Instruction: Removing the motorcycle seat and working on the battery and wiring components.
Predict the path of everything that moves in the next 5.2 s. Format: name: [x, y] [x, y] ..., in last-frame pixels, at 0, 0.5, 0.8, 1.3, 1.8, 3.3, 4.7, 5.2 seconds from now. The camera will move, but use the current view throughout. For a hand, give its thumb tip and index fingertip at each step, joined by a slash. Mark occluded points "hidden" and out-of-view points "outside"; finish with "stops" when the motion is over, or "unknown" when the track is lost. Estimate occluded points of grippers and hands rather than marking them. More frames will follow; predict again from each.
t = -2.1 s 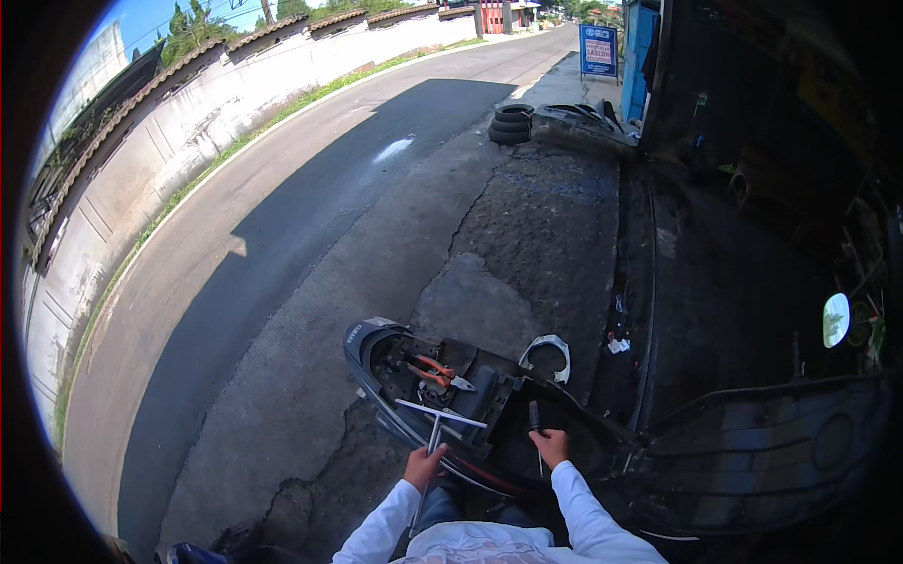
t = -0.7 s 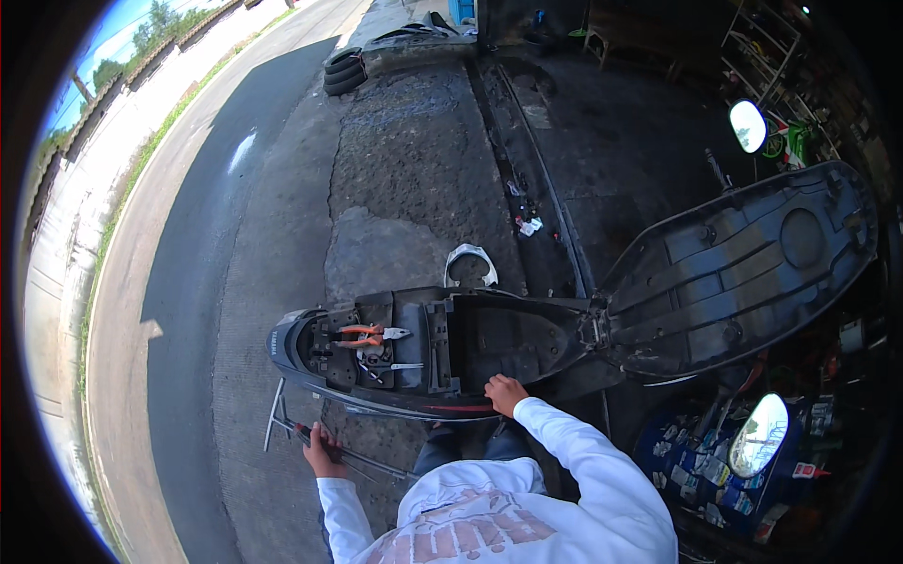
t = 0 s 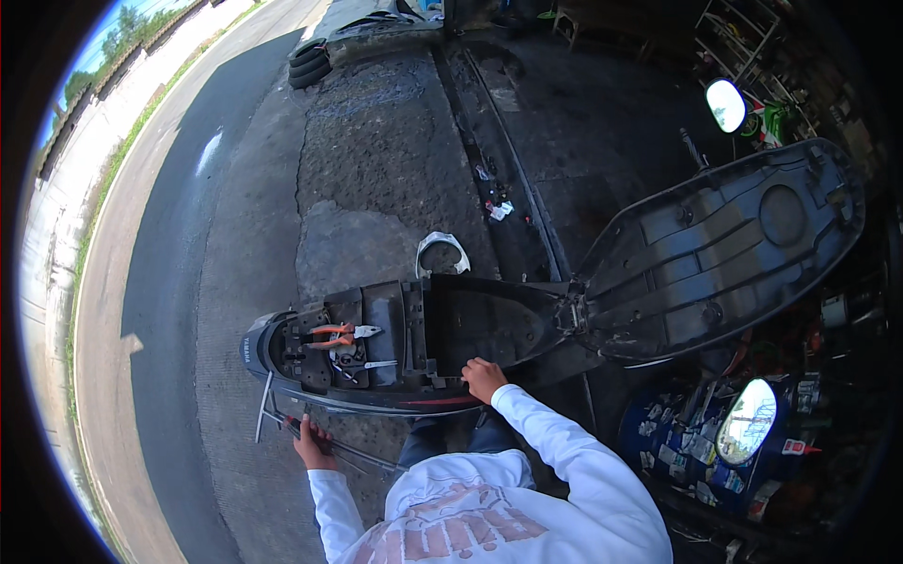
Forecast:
metal T-handle socket wrenches: [282, 420] [298, 395] [335, 359] [364, 337] [361, 339] [383, 339] [382, 326] [374, 333]
black hinged motorcycle seat: [717, 257] [717, 257] [717, 257] [730, 264] [745, 241] [722, 213] [728, 225] [728, 226]
black and red screwdriver: [299, 427] [311, 409] [343, 368] [368, 349] [367, 353] [391, 351] [386, 335] [378, 343]
left hand: [305, 416]/[305, 423] [325, 399]/[325, 404] [361, 371]/[362, 372] [383, 346]/[384, 351] [384, 351]/[384, 358] [406, 351]/[402, 355] [400, 334]/[402, 341] [392, 335]/[396, 345]
right hand: [468, 378]/[471, 376] [469, 379]/[472, 378] [549, 374]/[557, 372] [683, 335]/[693, 331] [660, 352]/[679, 344] [702, 322]/[734, 321] [715, 321]/[741, 324] [712, 332]/[745, 334]

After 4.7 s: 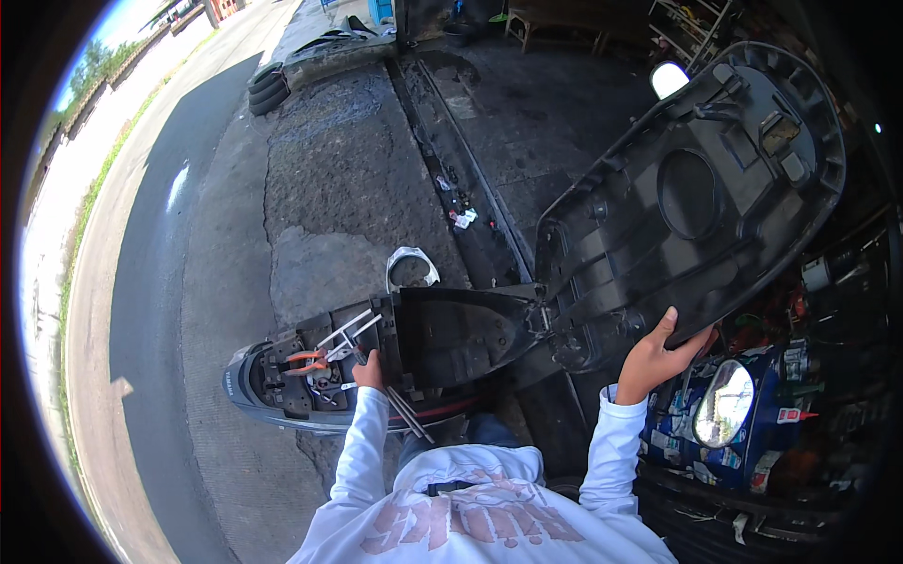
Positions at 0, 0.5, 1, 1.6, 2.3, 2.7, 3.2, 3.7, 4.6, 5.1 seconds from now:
metal T-handle socket wrenches: [356, 348] [348, 357] [349, 356] [351, 362] [351, 368] [349, 370] [350, 371] [349, 369] stops
black hinged motorcycle seat: [684, 211] [685, 212] [659, 202] [679, 231] [678, 271] [649, 274] stops
black and red screwdriver: [360, 357] [353, 366] [350, 365] [353, 372] [353, 376] [351, 376] [349, 377] [348, 376] [351, 366] [353, 369]
left hand: [373, 355]/[377, 362] [366, 356]/[371, 365] [364, 355]/[369, 365] [368, 366]/[371, 374] [371, 372]/[372, 379] [370, 372]/[373, 376] [368, 372]/[375, 373] [367, 372]/[373, 374] [368, 362]/[373, 367] [370, 365]/[374, 369]
right hand: [675, 312]/[706, 310] [673, 323]/[709, 320] [658, 295]/[695, 291] [689, 297]/[712, 299] [730, 286]/[746, 292] [509, 392]/[510, 382] [464, 424]/[461, 403] [470, 435]/[463, 410] [463, 434]/[460, 406] [461, 441]/[459, 405]

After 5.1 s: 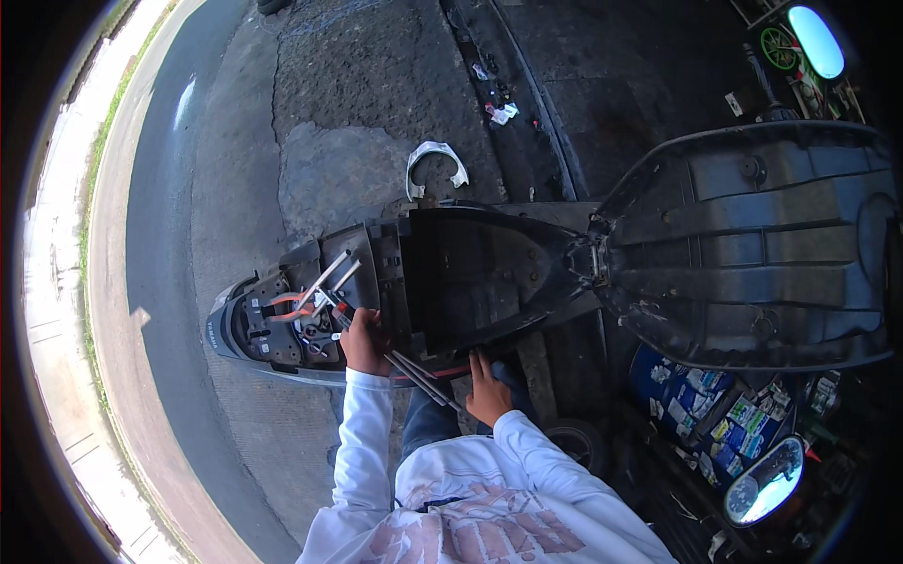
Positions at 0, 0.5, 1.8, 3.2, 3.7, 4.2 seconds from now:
right hand: [473, 393]/[476, 351] [474, 383]/[477, 346] [479, 373]/[476, 355] [485, 378]/[484, 367] [478, 377]/[485, 369] [476, 364]/[484, 355]

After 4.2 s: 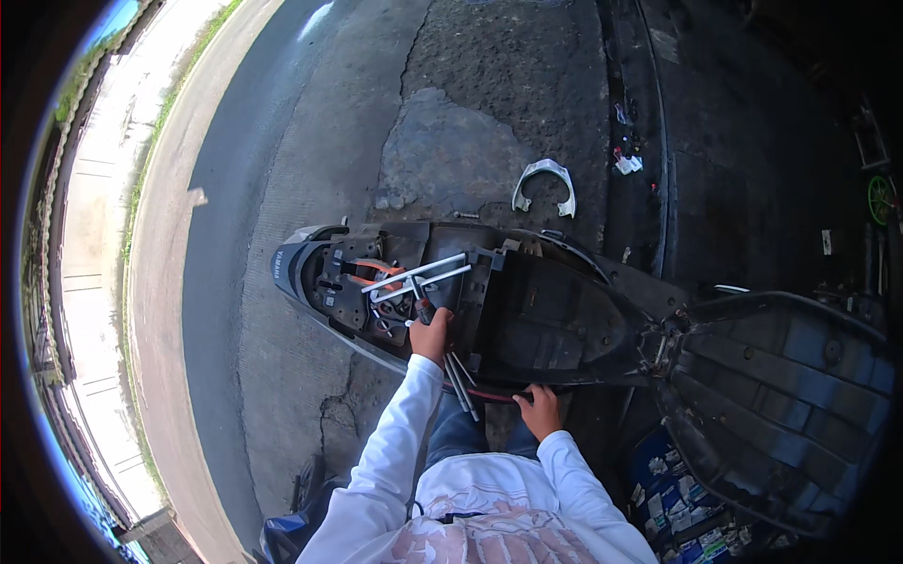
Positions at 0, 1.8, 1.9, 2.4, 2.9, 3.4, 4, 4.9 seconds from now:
metal T-handle socket wrenches: [423, 299] [312, 393] [312, 394] [301, 387] [282, 359] [280, 348] [224, 243] [261, 109]
orange-handled pliers: [381, 276] [381, 276] [381, 276] [381, 276] [387, 272] [394, 330] [190, 263] [239, 128]
black and red screwdriver: [425, 310] [315, 405] [315, 406] hidden hidden hidden [221, 253] hidden
left hand: [445, 310]/[447, 319] [325, 413]/[321, 409] [324, 415]/[319, 411] [309, 402]/[305, 401] [287, 379]/[282, 376] [283, 368]/[279, 365] [227, 257]/[228, 258] [255, 122]/[262, 124]
right hand: [519, 397]/[529, 392] [430, 364]/[430, 354] [427, 354]/[427, 343] [417, 309]/[423, 300] [409, 284]/[405, 248] [412, 317]/[440, 302] [210, 258]/[224, 237] [243, 124]/[245, 118]

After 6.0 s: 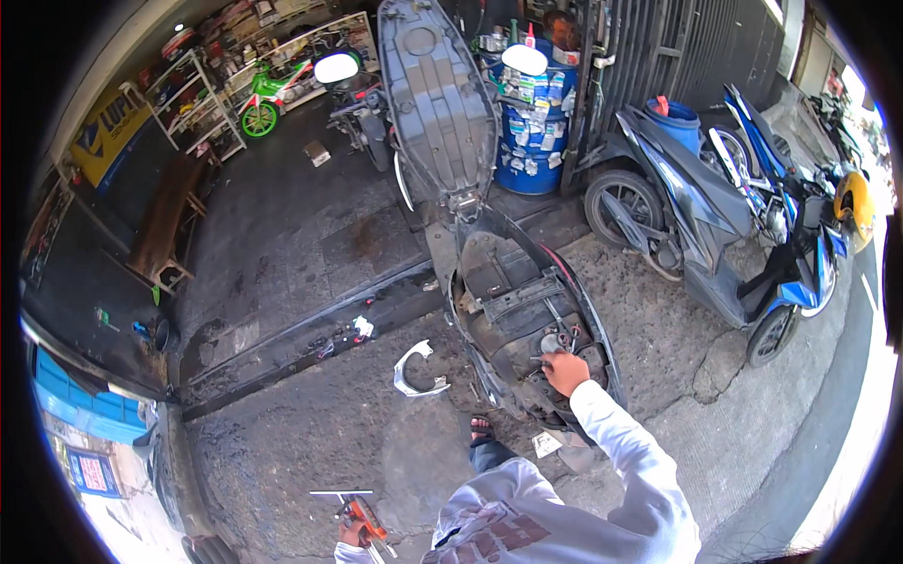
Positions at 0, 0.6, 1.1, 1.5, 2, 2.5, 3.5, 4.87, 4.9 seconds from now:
metal T-handle socket wrenches: [347, 508] [336, 429] [329, 412] [326, 417] [329, 417] [327, 415] [329, 430] [322, 436] [321, 435]
orange-handled pliers: [368, 523] [350, 454] [342, 436] [341, 442] [345, 441] [344, 440] [348, 452] stops
left hand: [361, 520]/[362, 516] [347, 447]/[347, 444] [339, 431]/[340, 428] [338, 436]/[338, 433] [340, 435]/[341, 429] [340, 432]/[341, 426] [343, 444]/[344, 440] [338, 450]/[338, 448] [338, 450]/[338, 447]
right hand: [545, 367]/[545, 359] [532, 360]/[534, 353] [596, 338]/[600, 340] [591, 343]/[592, 345] [577, 355]/[586, 352] [581, 347]/[587, 349] [578, 341]/[587, 340] [572, 349]/[582, 342] [573, 348]/[581, 344]

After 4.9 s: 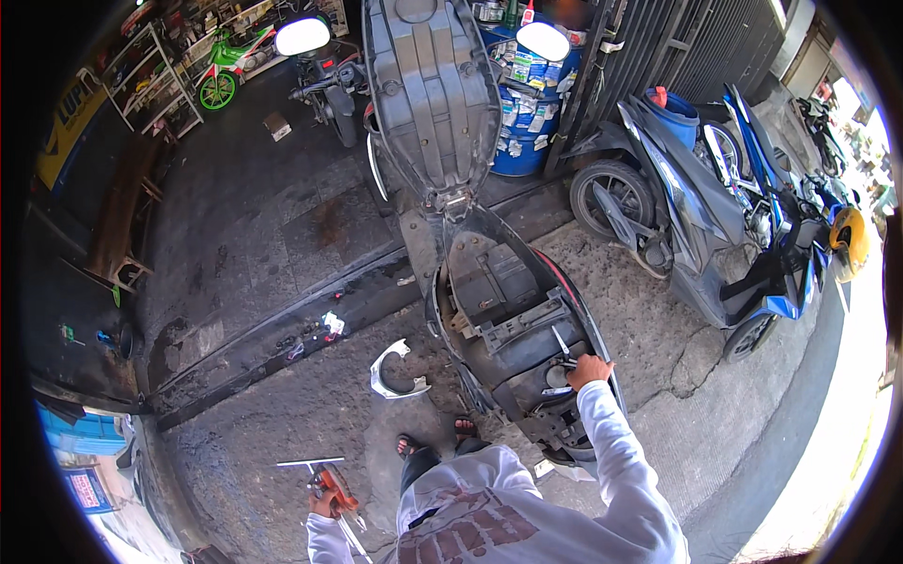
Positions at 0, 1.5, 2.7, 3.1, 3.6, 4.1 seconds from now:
metal T-handle socket wrenches: [315, 475] [306, 482] [288, 445] [273, 443] [279, 449] [292, 470]
orange-handled pliers: [340, 493] [328, 495] [313, 459] [295, 460] [303, 464] [318, 484]
dark-handled scissors: [567, 352] [565, 381] [556, 381] [553, 385] [542, 385] [511, 390]
left hand: [336, 490]/[334, 485] [320, 493]/[321, 493] [306, 454]/[306, 455] [290, 455]/[292, 454] [293, 460]/[293, 457] [307, 480]/[307, 475]
right hand: [573, 372]/[582, 366] [586, 393]/[590, 385] [581, 395]/[581, 383] [582, 401]/[579, 386] [567, 392]/[565, 382] [533, 397]/[538, 387]

